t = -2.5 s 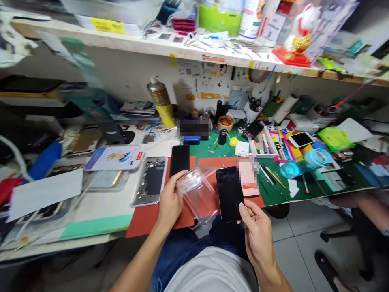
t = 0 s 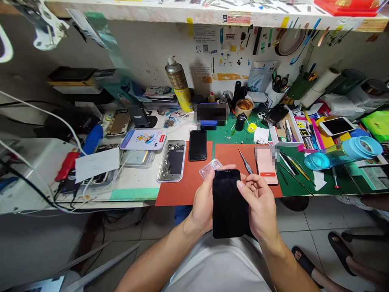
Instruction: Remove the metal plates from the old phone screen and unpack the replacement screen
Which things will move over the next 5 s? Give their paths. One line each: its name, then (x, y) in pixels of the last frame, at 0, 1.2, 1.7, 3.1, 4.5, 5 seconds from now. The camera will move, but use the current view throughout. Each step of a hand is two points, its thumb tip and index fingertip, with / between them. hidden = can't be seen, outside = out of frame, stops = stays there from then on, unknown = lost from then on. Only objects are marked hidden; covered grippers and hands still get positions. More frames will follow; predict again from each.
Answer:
phone screen with silver metal back: (229, 204) (220, 194) (221, 199) (223, 202) (222, 200) (233, 197)
left hand: (214, 167)/(233, 167) (207, 161)/(224, 161) (209, 165)/(228, 165) (213, 169)/(231, 170) (211, 168)/(230, 168) (222, 177)/(225, 165)
right hand: (240, 184)/(245, 181) (247, 230)/(243, 234) (240, 236)/(231, 219) (227, 235)/(236, 234) (224, 231)/(231, 229) (242, 223)/(242, 201)

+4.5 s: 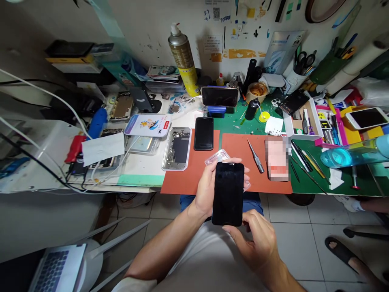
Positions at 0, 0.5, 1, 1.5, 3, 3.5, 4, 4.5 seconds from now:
phone screen with silver metal back: (229, 194) (241, 192) (272, 191) (271, 187) (229, 177) (231, 176) (231, 177) (231, 171)
clear plastic screen case: (219, 159) (219, 159) (230, 174) (227, 174) (222, 156) (222, 158) (230, 174) (230, 169)
left hand: (219, 160)/(239, 161) (231, 171)/(233, 157) (232, 200)/(232, 170) (227, 198)/(231, 177) (207, 167)/(220, 166) (209, 174)/(221, 169) (236, 182)/(245, 165) (235, 188)/(248, 173)
right hand: (229, 225)/(237, 224) (249, 218)/(250, 195) (291, 204)/(268, 197) (287, 200)/(268, 192) (227, 190)/(228, 175) (229, 191)/(227, 179) (242, 191)/(236, 204) (238, 187)/(231, 198)

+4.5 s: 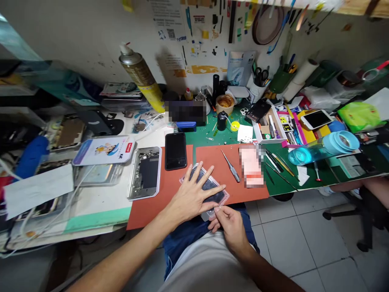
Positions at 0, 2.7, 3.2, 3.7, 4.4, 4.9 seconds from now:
phone screen with black back: (260, 110) (260, 110) (260, 110) (260, 110) (249, 114) (226, 172)

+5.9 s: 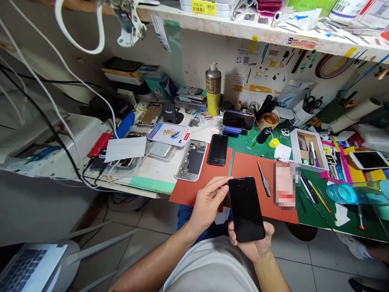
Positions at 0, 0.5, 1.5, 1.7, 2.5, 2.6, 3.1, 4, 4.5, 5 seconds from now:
phone screen with black back: (246, 208) (240, 196) (238, 204) (237, 205) (237, 201) (236, 201) (236, 197) stops
left hand: (229, 186)/(234, 179) (218, 181)/(222, 169) (224, 177)/(241, 174) (223, 179)/(240, 175) (223, 178)/(239, 176) (223, 177)/(239, 175) (222, 176)/(239, 174) (226, 176)/(240, 172) (228, 176)/(245, 176) (227, 176)/(244, 175)
right hand: (266, 223)/(235, 218) (234, 225)/(239, 210) (245, 232)/(236, 230) (245, 233)/(236, 234) (252, 229)/(250, 225) (252, 230)/(251, 224) (247, 231)/(244, 225) (250, 227)/(244, 231) (250, 225)/(244, 227) (250, 220)/(247, 231)

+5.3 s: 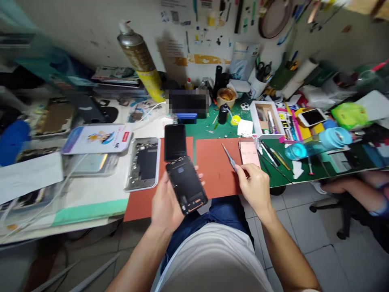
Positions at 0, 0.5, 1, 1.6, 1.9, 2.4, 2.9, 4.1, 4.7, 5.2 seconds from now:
phone screen with black back: (187, 185) (189, 180) (194, 177) (192, 179) (187, 180) (186, 182) (185, 181) (186, 181) (183, 178) (188, 177)
thin metal tweezers: hidden hidden (288, 161) (261, 184) (239, 202) (218, 214) (218, 209) (220, 206) (262, 151) (250, 136)
left hand: (172, 172)/(189, 163) (182, 172)/(191, 163) (199, 180)/(192, 161) (200, 191)/(185, 167) (200, 193)/(181, 167) (200, 196)/(181, 168) (199, 192)/(178, 167) (201, 191)/(174, 166) (194, 183)/(174, 164) (199, 180)/(179, 162)
right hand: (242, 166)/(239, 168) (276, 168)/(273, 171) (290, 161)/(287, 162) (295, 163)/(293, 162) (244, 208)/(241, 202) (217, 220)/(214, 227) (224, 219)/(217, 215) (227, 217)/(220, 213) (264, 160)/(261, 157) (254, 139)/(252, 141)

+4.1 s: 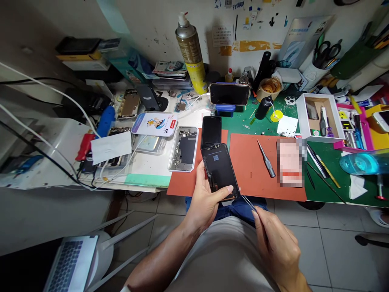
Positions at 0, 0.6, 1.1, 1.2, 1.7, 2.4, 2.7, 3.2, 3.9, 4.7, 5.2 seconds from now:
thin metal tweezers: (250, 204) (309, 154) (292, 135) (290, 135) (291, 137) (296, 138) (299, 140) (298, 138) (292, 137) (293, 138) (298, 139)
left hand: (236, 186)/(211, 156) (229, 176)/(210, 153) (233, 174)/(215, 153) (234, 173)/(215, 152) (234, 174)/(216, 152) (232, 175)/(217, 153) (232, 175)/(217, 154) (234, 175)/(218, 154) (233, 173)/(217, 154) stops
right hand: (257, 218)/(252, 212) (311, 165)/(306, 162) (297, 139)/(294, 141) (297, 139)/(292, 142) (300, 142)/(295, 146) (304, 143)/(302, 148) (306, 144)/(302, 149) (302, 148)/(298, 153) (307, 145)/(299, 147) (300, 142)/(297, 146) (302, 144)/(300, 150)

